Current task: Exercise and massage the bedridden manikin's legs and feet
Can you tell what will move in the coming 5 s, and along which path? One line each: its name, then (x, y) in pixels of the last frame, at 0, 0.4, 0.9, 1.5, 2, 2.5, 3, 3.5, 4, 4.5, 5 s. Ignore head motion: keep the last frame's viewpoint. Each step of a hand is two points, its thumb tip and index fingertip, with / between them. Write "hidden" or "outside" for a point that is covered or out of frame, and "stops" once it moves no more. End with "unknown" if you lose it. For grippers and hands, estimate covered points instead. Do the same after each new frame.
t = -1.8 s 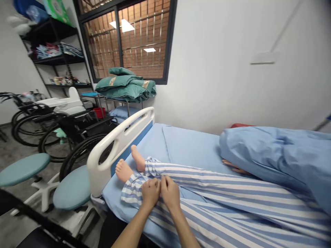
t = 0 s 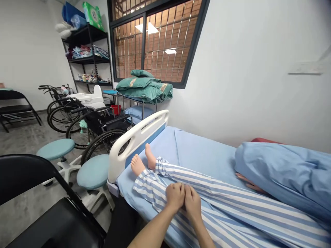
left hand: (182, 186)/(183, 191) (184, 185)/(186, 193) (194, 187)/(193, 196) (201, 189)/(199, 197) (206, 194)/(203, 202) (209, 197)/(205, 206) (222, 205)/(221, 216) (223, 210)/(220, 221) (251, 222)/(248, 235) (250, 228)/(247, 240) (272, 235)/(266, 246)
right hand: (186, 185)/(184, 193) (190, 186)/(188, 196) (199, 188)/(194, 195) (204, 193)/(199, 199) (213, 194)/(210, 203) (215, 203)/(209, 209) (230, 206)/(226, 215) (244, 218)/(238, 227) (260, 225)/(247, 228) (265, 231)/(257, 238) (288, 243)/outside

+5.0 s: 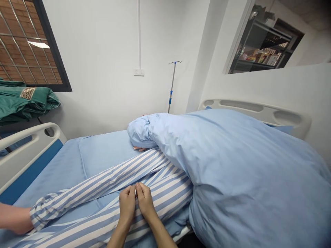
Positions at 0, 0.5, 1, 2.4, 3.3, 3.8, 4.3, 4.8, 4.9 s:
left hand: (134, 186)/(134, 197) (135, 187)/(137, 196) (136, 189)/(140, 197) (148, 180)/(148, 190) (151, 180)/(153, 185) (155, 180)/(157, 187) (159, 178)/(160, 188) (165, 175)/(167, 183) (165, 175)/(167, 183)

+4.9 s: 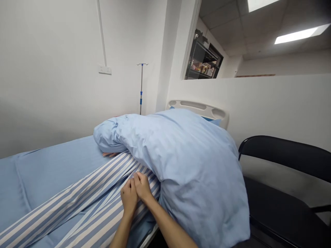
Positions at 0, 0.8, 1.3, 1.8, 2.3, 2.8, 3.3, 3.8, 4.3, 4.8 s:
left hand: (133, 179)/(136, 186) (74, 213)/(71, 232) outside outside outside outside outside outside outside (39, 241)/outside
right hand: (135, 172)/(136, 182) (141, 172)/(141, 177) (137, 175)/(141, 181) outside outside outside outside outside outside (50, 225)/(48, 240)

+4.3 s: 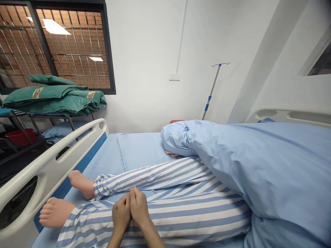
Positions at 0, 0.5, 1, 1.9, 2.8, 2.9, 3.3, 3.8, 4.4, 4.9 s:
left hand: (129, 194)/(131, 204) (144, 191)/(145, 202) (148, 195)/(150, 204) (172, 189)/(174, 200) (190, 192)/(190, 203) (192, 192)/(191, 203) (203, 187)/(205, 198) (213, 185)/(214, 196) (191, 190)/(192, 204) (99, 200)/(99, 206)
right hand: (132, 189)/(130, 199) (148, 185)/(147, 194) (154, 190)/(152, 200) (175, 186)/(175, 196) (195, 186)/(195, 195) (198, 186)/(198, 196) (207, 183)/(208, 193) (217, 182)/(218, 192) (220, 183)/(218, 190) (217, 184)/(217, 192)

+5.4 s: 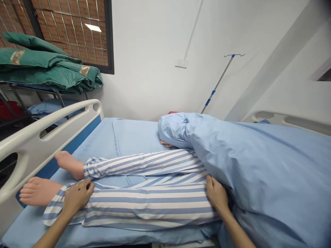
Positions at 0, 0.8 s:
right hand: (208, 178)/(205, 183) (182, 173)/(185, 179)

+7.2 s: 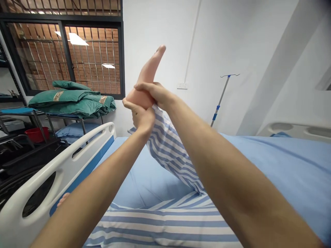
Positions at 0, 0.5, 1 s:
manikin leg in striped pajamas: (173, 152) (146, 158) (146, 181)
left hand: (146, 110)/(126, 97) (125, 130)/(109, 126) (75, 190)/(79, 191)
right hand: (136, 87)/(138, 87) (109, 118)/(114, 117) (92, 186)/(99, 175)

